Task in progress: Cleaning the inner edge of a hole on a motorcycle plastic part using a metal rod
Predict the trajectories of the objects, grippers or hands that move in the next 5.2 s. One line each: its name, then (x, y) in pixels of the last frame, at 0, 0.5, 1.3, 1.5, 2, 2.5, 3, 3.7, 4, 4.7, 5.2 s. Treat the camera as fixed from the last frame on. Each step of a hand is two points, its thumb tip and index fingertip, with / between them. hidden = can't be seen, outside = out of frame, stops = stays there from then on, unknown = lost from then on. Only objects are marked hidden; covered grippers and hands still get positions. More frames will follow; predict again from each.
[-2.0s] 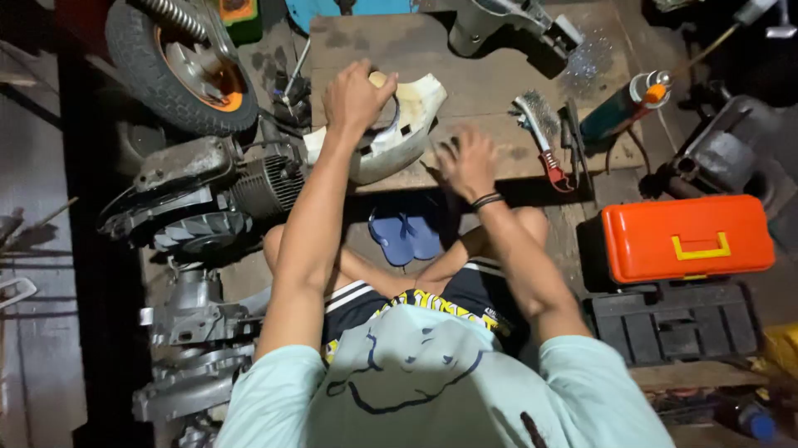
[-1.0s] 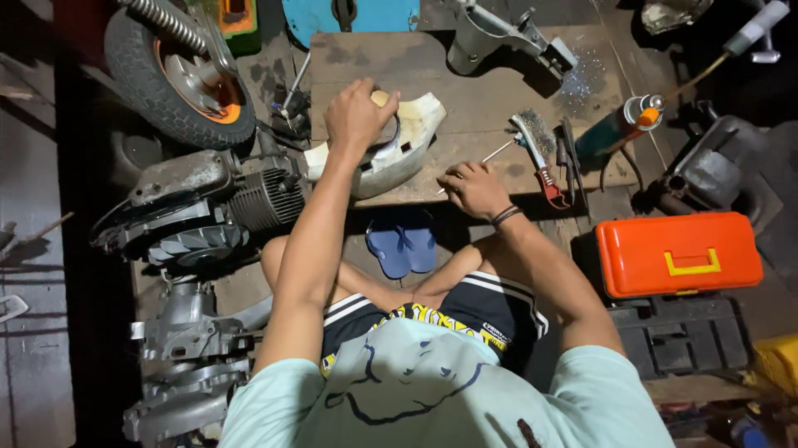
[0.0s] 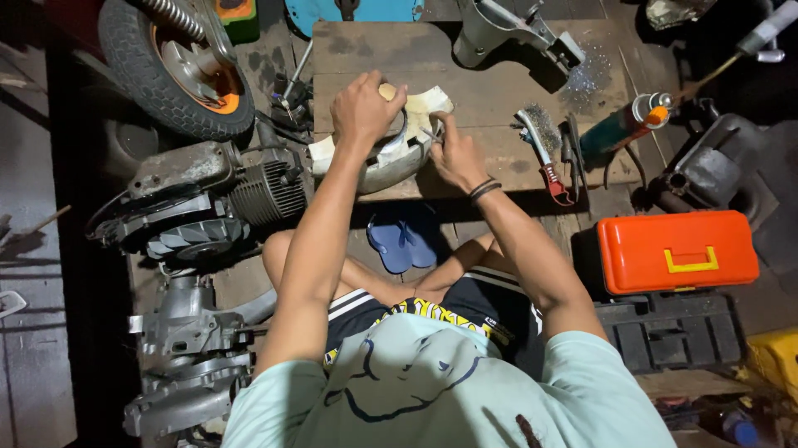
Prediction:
long thin metal rod: (439, 132) (427, 125) (442, 105) (450, 99) (421, 118) (443, 110) (438, 92) (465, 86) (457, 102) (451, 110) (455, 113)
right hand: (439, 143)/(434, 118) (426, 140)/(411, 104) (438, 119)/(433, 89) (447, 113)/(445, 82) (421, 130)/(404, 98) (440, 120)/(433, 99) (440, 108)/(435, 77) (446, 96)/(453, 84) (437, 109)/(455, 105) (433, 107)/(450, 111) (433, 112)/(456, 112)

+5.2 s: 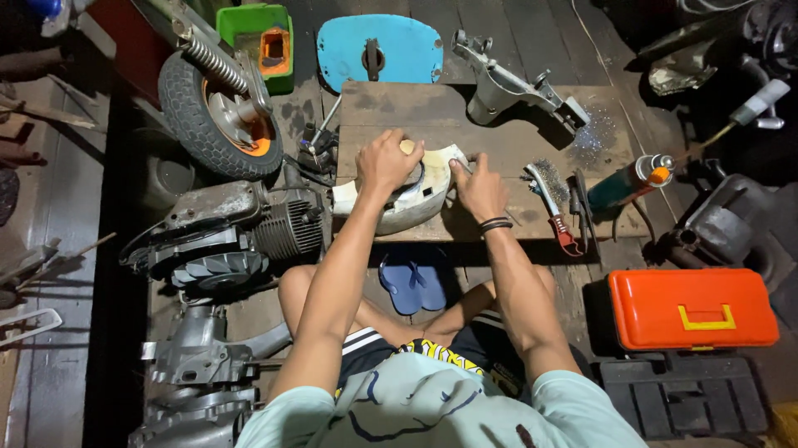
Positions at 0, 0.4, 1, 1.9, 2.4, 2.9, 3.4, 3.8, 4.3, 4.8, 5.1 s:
long thin metal rod: (471, 164) (470, 162) (476, 158) (476, 160) (473, 152) (502, 136) (467, 165) (451, 176) (451, 171) (462, 167) (460, 175)
right hand: (451, 162)/(472, 164) (452, 162)/(466, 163) (456, 164)/(474, 166) (455, 165)/(473, 168) (450, 162)/(467, 158) (476, 144)/(489, 137) (454, 170)/(466, 168) (442, 180)/(436, 164) (435, 180)/(438, 162) (441, 181)/(448, 160) (443, 177)/(454, 154)

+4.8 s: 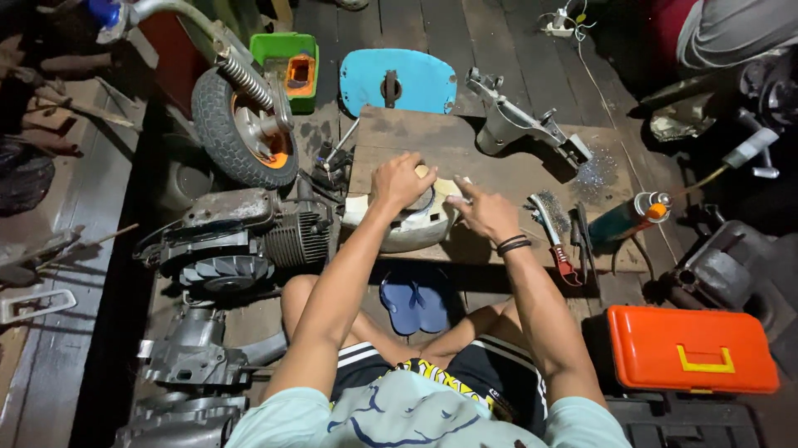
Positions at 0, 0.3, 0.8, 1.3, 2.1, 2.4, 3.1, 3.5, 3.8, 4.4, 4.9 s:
long thin metal rod: (469, 189) (466, 197) (464, 198) (510, 179) (455, 203) (484, 184) (509, 198) (483, 208) (522, 171) (519, 184) (532, 144)
right hand: (448, 201)/(456, 182) (450, 197)/(462, 177) (452, 198)/(463, 177) (489, 185)/(508, 170) (449, 213)/(453, 186) (477, 194)/(487, 181) (496, 196)/(500, 199) (485, 206)/(487, 203) (498, 190)/(506, 180) (493, 203)/(494, 194) (491, 164)/(494, 165)

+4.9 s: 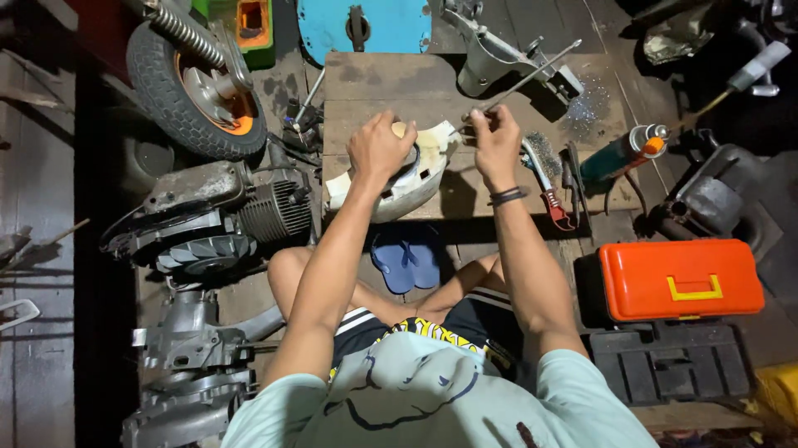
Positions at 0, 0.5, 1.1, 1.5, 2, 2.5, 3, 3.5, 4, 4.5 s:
long thin metal rod: (519, 83) (491, 84) (489, 80) (482, 78) (487, 71) (474, 82) (472, 82) (488, 74) (476, 81) (490, 77)
right hand: (475, 111)/(478, 111) (461, 107)/(469, 106) (455, 105)/(465, 108) (451, 112)/(460, 114) (458, 104)/(465, 106) (444, 110)/(454, 110) (448, 106)/(458, 106) (457, 107)/(465, 107) (445, 111)/(454, 109) (475, 120)/(481, 129)

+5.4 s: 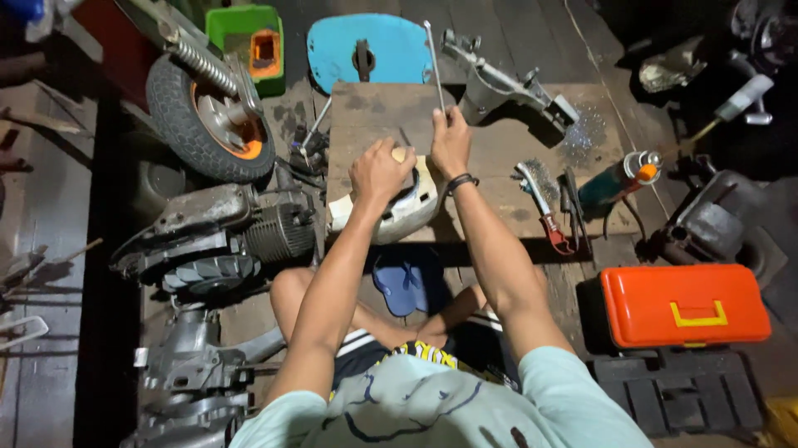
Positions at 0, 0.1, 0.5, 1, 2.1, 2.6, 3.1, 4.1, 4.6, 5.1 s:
long thin metal rod: (438, 81) (444, 81) (438, 88) (430, 86) (443, 84) (449, 86) (433, 91) (515, 70) (494, 124) (481, 104)
left hand: (415, 150)/(394, 155) (415, 151)/(395, 153) (413, 152)/(393, 152) (414, 152)/(393, 154) (413, 153)/(394, 154) (417, 151)/(392, 156) (396, 148)/(393, 107) (408, 153)/(393, 159) (403, 152)/(387, 162) (401, 148)/(387, 161)
right hand: (437, 111)/(439, 117) (441, 106)/(443, 116) (437, 110)/(438, 115) (433, 115)/(435, 118) (442, 115)/(442, 117) (445, 115)/(446, 118) (434, 118)/(436, 120) (512, 102)/(488, 110) (457, 131)/(451, 128) (454, 136)/(453, 144)

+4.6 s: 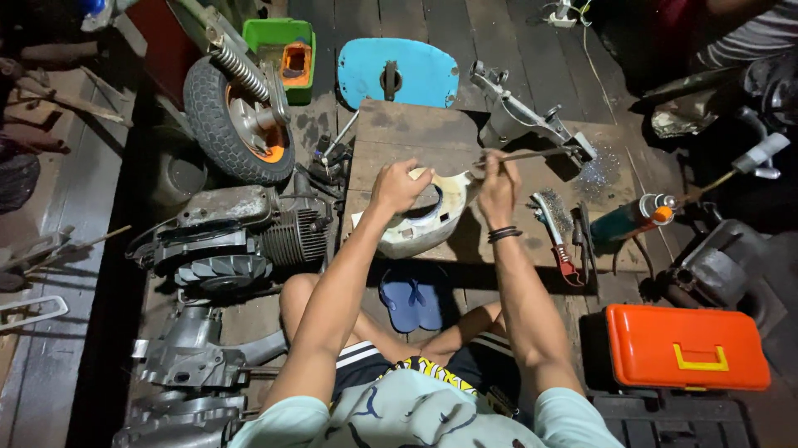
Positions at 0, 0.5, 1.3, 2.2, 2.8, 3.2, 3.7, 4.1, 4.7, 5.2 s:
long thin metal rod: (524, 154) (510, 134) (512, 128) (513, 144) (512, 140) (516, 131) (509, 129) (512, 134) (501, 135) (504, 134)
right hand: (488, 157)/(482, 153) (481, 161)/(478, 169) (479, 161)/(489, 149) (472, 158)/(480, 159) (475, 160)/(483, 160) (484, 148)/(487, 151) (479, 153)/(483, 156) (478, 156)/(481, 158) (470, 160)/(476, 163) (470, 160)/(475, 160)

